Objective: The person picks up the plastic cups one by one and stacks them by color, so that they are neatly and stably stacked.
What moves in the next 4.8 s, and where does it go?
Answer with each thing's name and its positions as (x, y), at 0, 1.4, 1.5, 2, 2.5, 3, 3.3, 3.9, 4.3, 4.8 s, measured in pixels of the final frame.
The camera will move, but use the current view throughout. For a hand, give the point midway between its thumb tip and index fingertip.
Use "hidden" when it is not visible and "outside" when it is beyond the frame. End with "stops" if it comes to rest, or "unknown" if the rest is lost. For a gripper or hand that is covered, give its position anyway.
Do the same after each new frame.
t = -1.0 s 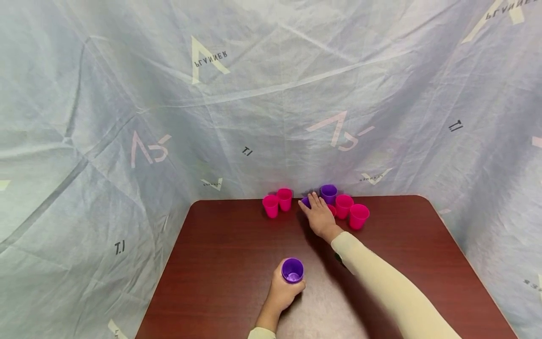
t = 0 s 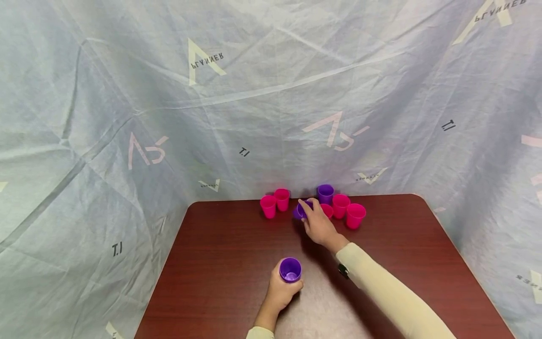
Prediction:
purple plastic cup: (302, 211) (301, 233) (301, 234) (297, 241) (294, 250) (293, 253) (293, 256) (291, 259) (290, 262) (290, 265)
right hand: (302, 210) (301, 222) (302, 222) (299, 226) (295, 236) (292, 241) (290, 244) (286, 255) (285, 262) (284, 267)

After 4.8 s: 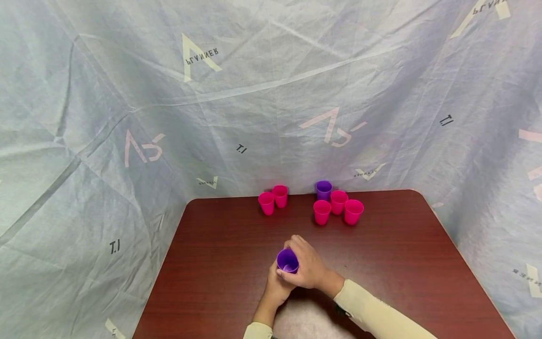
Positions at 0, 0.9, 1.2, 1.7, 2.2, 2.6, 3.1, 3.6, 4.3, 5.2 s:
right hand: (281, 263) (280, 266) (282, 267) (286, 252) (287, 238) (290, 225) (290, 209) (297, 196) (311, 185) (318, 186)

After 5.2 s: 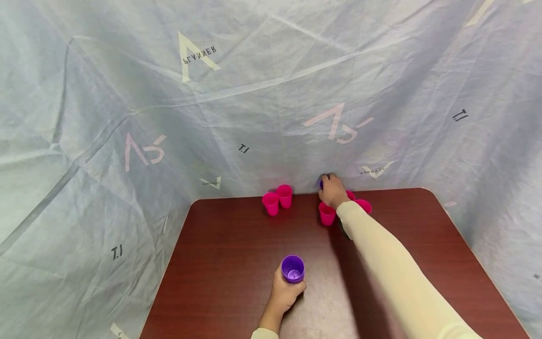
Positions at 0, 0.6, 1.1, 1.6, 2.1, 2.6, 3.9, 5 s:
purple plastic cup: (323, 185) (314, 187) (305, 190) (305, 199) (306, 209) (303, 220) (297, 244) (292, 268)
right hand: (323, 184) (312, 185) (303, 189) (301, 197) (301, 207) (307, 212) (300, 227) (282, 263)

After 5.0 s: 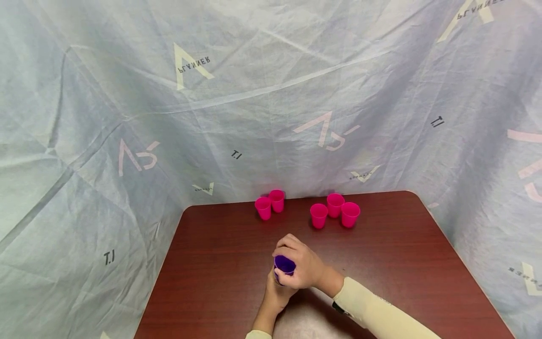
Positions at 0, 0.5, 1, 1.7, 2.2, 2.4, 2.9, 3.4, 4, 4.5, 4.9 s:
purple plastic cup: (285, 266) (284, 272) (284, 271) (272, 268) (260, 262) (260, 262) (258, 262) stops
left hand: (297, 271) (294, 269) (294, 271) (282, 269) (268, 268) (268, 269) (267, 271) (263, 268) (257, 278) (264, 294) (276, 296)
right hand: (275, 264) (276, 271) (275, 270) (263, 267) (280, 256) (296, 242) (316, 232) (327, 222) (343, 210) (346, 209) (347, 211)

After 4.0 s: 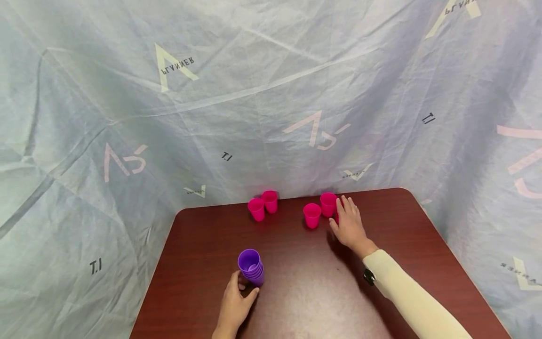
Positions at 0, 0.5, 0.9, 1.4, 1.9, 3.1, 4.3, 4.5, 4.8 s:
pink plastic cup: (341, 213) (340, 213) (339, 213) (339, 227) (330, 236) (306, 263) (301, 272) stops
left hand: (251, 281) (258, 297) (269, 299) (278, 288) (282, 286) (304, 272) (305, 269) (309, 268) (309, 264)
right hand: (336, 209) (339, 208) (340, 210) (335, 225) (327, 234) (296, 265) (301, 254) (304, 246) (307, 230)

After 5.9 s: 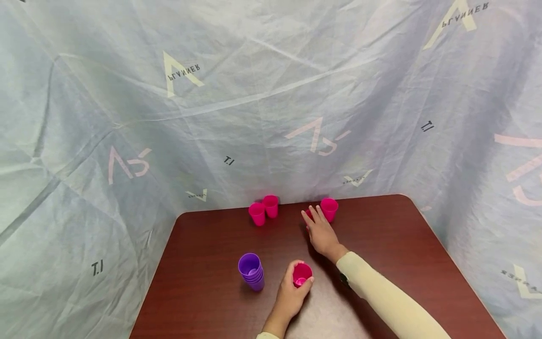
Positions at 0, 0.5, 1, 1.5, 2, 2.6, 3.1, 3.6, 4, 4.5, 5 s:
pink plastic cup: (302, 275) (302, 275) (302, 275) (302, 275) (299, 281) (298, 285) hidden hidden hidden hidden (301, 286)
pink plastic cup: (309, 217) (311, 223) (309, 231) (309, 241) (305, 260) (301, 264) (301, 268) (299, 272) (299, 273) stops
right hand: (306, 220) (308, 223) (306, 225) (306, 230) (301, 245) (296, 259) (294, 268) (295, 270) (294, 275) (294, 272) (300, 250)

